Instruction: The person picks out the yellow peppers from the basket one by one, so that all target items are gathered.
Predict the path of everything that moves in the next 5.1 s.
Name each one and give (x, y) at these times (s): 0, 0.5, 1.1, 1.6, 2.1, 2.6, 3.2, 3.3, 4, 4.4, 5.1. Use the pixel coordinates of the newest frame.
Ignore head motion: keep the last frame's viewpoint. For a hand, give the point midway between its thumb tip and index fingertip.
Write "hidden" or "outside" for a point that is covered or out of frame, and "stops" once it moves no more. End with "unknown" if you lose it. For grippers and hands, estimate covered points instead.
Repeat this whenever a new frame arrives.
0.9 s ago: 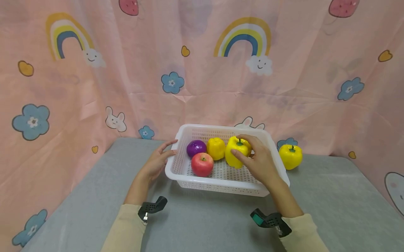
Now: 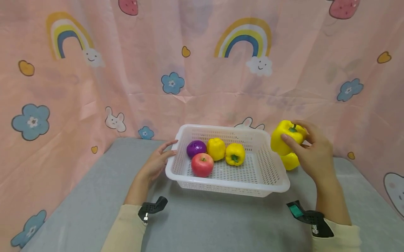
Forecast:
yellow bell pepper: (287, 137) (306, 140) (322, 144) (322, 146) (322, 149) (319, 152) (316, 155) (315, 156) (315, 159) stops
right hand: (292, 127) (310, 130) (327, 137) (328, 139) (328, 142) (323, 146) (319, 149) (319, 149) (318, 151) stops

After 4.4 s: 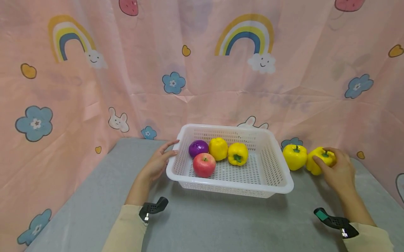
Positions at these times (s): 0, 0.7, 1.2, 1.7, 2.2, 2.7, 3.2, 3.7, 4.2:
right hand: (325, 152) (325, 154) (325, 154) (326, 154) (325, 154) (325, 154) (325, 146) (320, 137) (305, 139)

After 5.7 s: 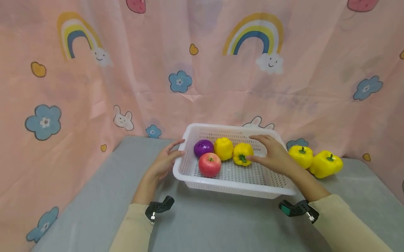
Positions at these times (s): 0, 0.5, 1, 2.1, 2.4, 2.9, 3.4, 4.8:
yellow bell pepper: (243, 154) (243, 154) (243, 154) (243, 156) (243, 157) (245, 161) (247, 166) (253, 172)
right hand: (253, 147) (248, 150) (246, 155) (248, 157) (248, 158) (246, 156) (245, 162) (244, 169)

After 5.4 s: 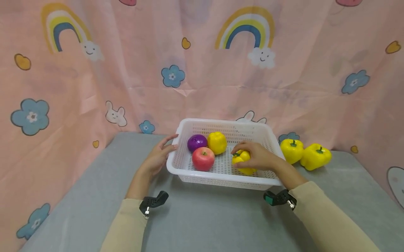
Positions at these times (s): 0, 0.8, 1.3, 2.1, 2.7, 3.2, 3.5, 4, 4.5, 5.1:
yellow bell pepper: (244, 162) (245, 154) (249, 151) (279, 143) (298, 148) (306, 152) (303, 155) (300, 158) (300, 160) (297, 163)
right hand: (238, 160) (240, 150) (245, 145) (274, 134) (295, 139) (303, 143) (301, 146) (297, 150) (295, 152) (295, 156)

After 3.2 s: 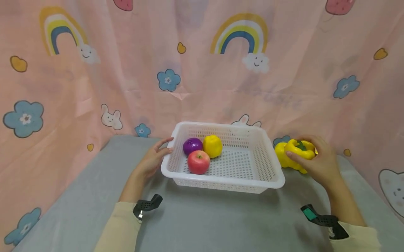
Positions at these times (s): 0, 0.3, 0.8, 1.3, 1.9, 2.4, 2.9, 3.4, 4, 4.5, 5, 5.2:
yellow bell pepper: (299, 155) (297, 157) (294, 160) (293, 163) (291, 166) (289, 167) (289, 169) (290, 171) (292, 173) (291, 170) stops
right hand: (296, 146) (294, 149) (291, 153) (289, 155) (289, 159) (287, 161) (286, 162) (286, 163) (289, 166) (289, 164) stops

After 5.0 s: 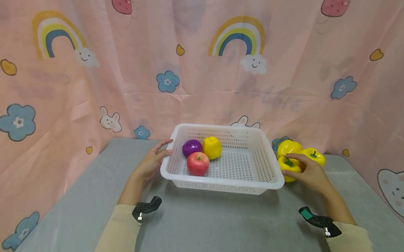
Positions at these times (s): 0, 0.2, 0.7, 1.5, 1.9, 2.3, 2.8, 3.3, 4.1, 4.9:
yellow bell pepper: (211, 148) (211, 148) (211, 148) (211, 148) (211, 148) (211, 148) (211, 148) (211, 148) (210, 148) (217, 154)
right hand: (287, 162) (287, 162) (289, 159) (291, 151) (275, 153) (251, 155) (231, 152) (221, 149) (211, 147) (222, 149)

